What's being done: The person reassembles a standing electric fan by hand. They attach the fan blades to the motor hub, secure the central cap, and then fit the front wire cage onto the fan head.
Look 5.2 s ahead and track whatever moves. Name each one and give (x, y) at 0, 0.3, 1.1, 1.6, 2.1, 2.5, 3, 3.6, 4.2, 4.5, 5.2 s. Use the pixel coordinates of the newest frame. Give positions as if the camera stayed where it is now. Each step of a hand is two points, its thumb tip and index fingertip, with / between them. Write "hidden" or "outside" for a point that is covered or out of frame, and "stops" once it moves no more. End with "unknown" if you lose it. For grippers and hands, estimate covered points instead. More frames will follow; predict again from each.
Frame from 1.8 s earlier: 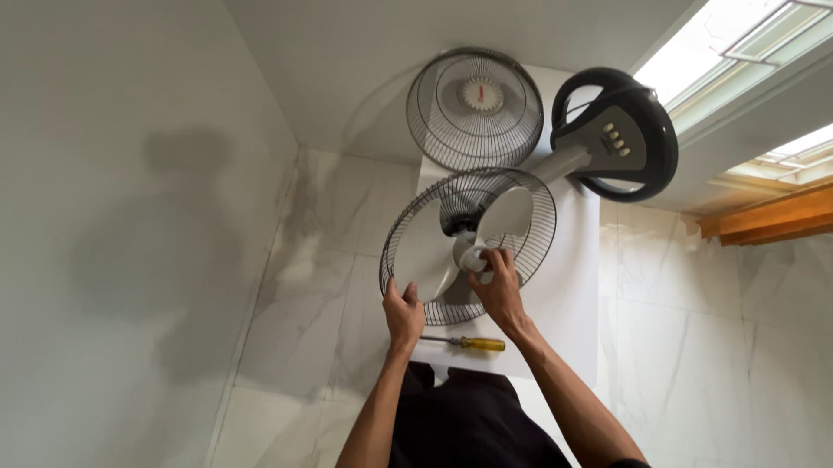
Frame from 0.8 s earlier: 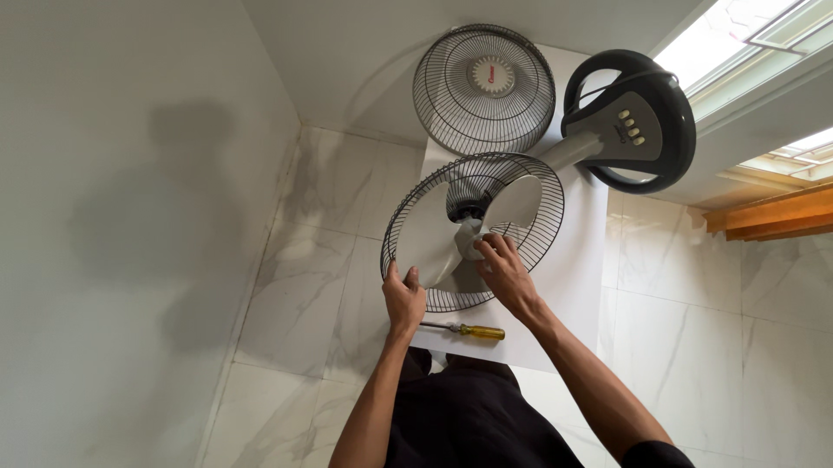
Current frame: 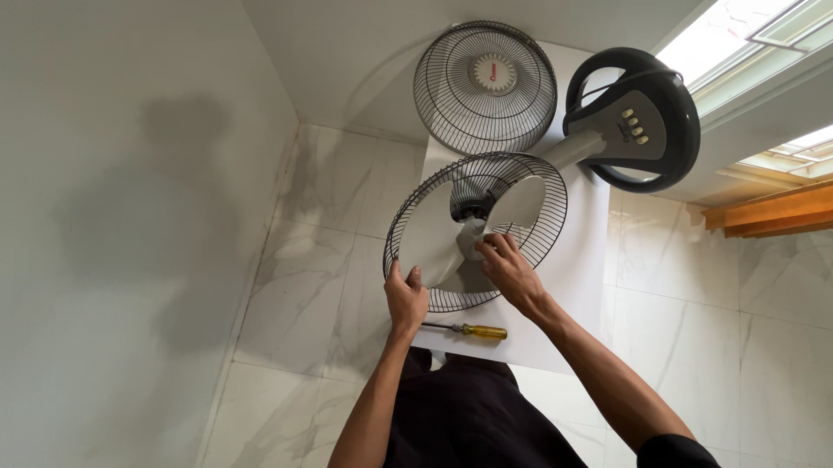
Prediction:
left hand: (416, 266)/(408, 263) (417, 267)/(409, 268) (416, 266)/(407, 267) (415, 270)/(407, 269) (392, 275)/(372, 258) (387, 274)/(382, 256) stops
right hand: (484, 264)/(476, 247) (472, 264)/(494, 237) (475, 260)/(488, 241) (481, 268)/(506, 242) (512, 261)/(515, 253) (519, 248)/(517, 243) (513, 223)/(503, 214) (510, 226)/(493, 215) (499, 268)/(498, 259) (479, 278)/(483, 270) (445, 252)/(444, 261)

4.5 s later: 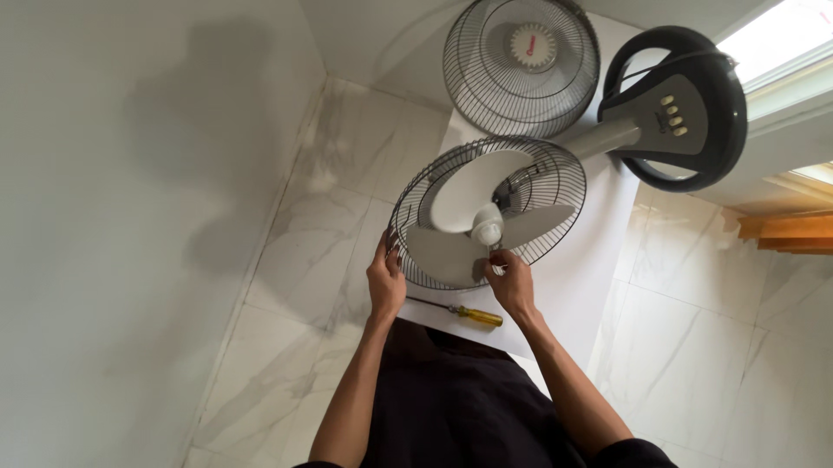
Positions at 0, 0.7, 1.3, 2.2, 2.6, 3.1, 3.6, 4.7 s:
left hand: (392, 251)/(388, 229) (393, 248)/(388, 228) (389, 247)/(385, 228) (387, 250)/(383, 230) (387, 251)/(384, 230) (392, 248)/(372, 231) (461, 216)/(452, 207) (413, 242)/(403, 232)
right hand: (486, 263)/(492, 255) (453, 234)/(451, 243) (476, 259)/(479, 254) (523, 213)/(516, 207) (522, 216)/(515, 208) (503, 242)/(510, 215) (476, 246)/(499, 227) (539, 235)/(565, 225)

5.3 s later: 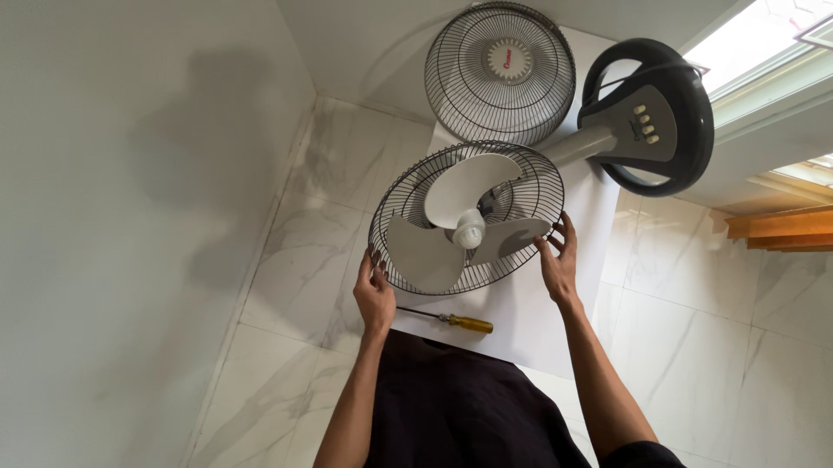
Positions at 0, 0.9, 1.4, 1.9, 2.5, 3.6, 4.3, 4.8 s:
front wire cage with red logo: (502, 73) (502, 73) (502, 73) (502, 73) (502, 73) (502, 73) (502, 73) (454, 19)
left hand: (378, 269)/(369, 248) (389, 291)/(363, 265) (367, 335)/(341, 301) (300, 321)/(270, 289) (241, 221)/(217, 184) (377, 51)/(378, 36) (397, 57)/(406, 66) (395, 53)/(399, 56)
right hand: (535, 239)/(567, 214) (502, 282)/(537, 252) (432, 335)/(449, 296) (343, 310)/(353, 268) (274, 210)/(295, 163) (430, 65)/(472, 51) (419, 54)/(463, 31) (433, 39)/(473, 29)

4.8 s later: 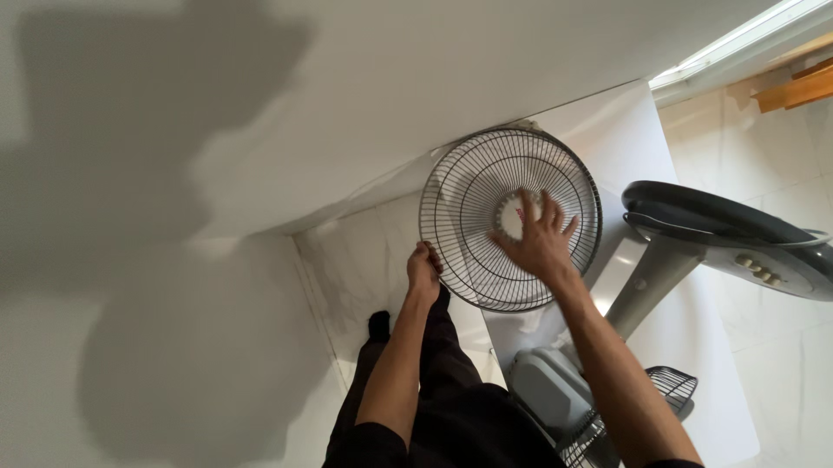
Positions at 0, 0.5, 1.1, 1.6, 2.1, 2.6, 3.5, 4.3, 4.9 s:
front wire cage with red logo: (512, 218) (468, 231) (395, 328) outside outside outside outside outside outside
left hand: (422, 242)/(432, 248) (382, 263)/(388, 268) (310, 354)/(317, 358) outside outside outside outside outside outside
right hand: (488, 241)/(521, 191) (531, 206)/(561, 182) (517, 217)/(497, 209) (481, 365)/(455, 351) (485, 420)/(500, 432) (498, 434)/(493, 460) outside outside outside

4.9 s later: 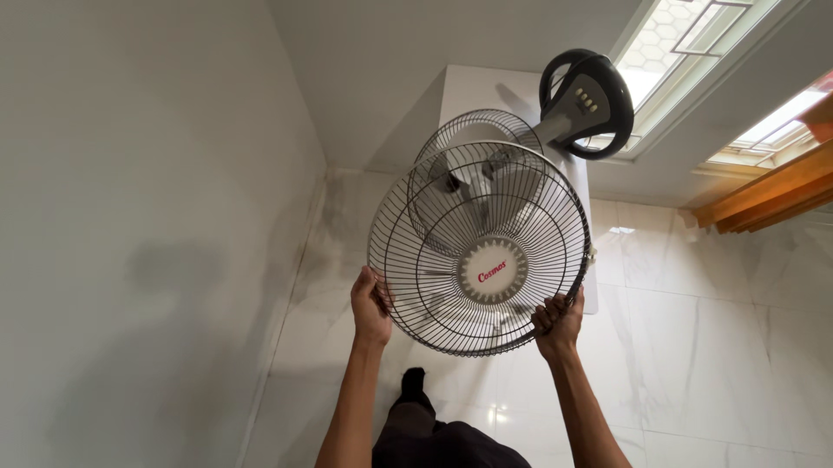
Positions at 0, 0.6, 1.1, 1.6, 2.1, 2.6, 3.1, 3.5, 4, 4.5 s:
front wire cage with red logo: (483, 252) (487, 219) (497, 218) (520, 213) (526, 226) (517, 246) (498, 276) (493, 263) (498, 211) (478, 186)
left hand: (364, 267)/(377, 284) (371, 222)/(382, 237) (395, 174)/(412, 179) (422, 198)/(429, 208) (429, 235)/(436, 241) (407, 250)/(419, 263) (393, 307)/(406, 314) (384, 288)/(394, 292) (401, 230)/(410, 239) (392, 218)/(399, 215)
right hand: (585, 287)/(564, 309) (588, 256)/(565, 277) (604, 181)/(593, 204) (591, 144)/(597, 168) (604, 162)/(587, 185) (605, 193)/(600, 213) (600, 230)/(592, 253) (601, 229)/(582, 251) (585, 173)/(577, 185) (558, 146)/(551, 160)

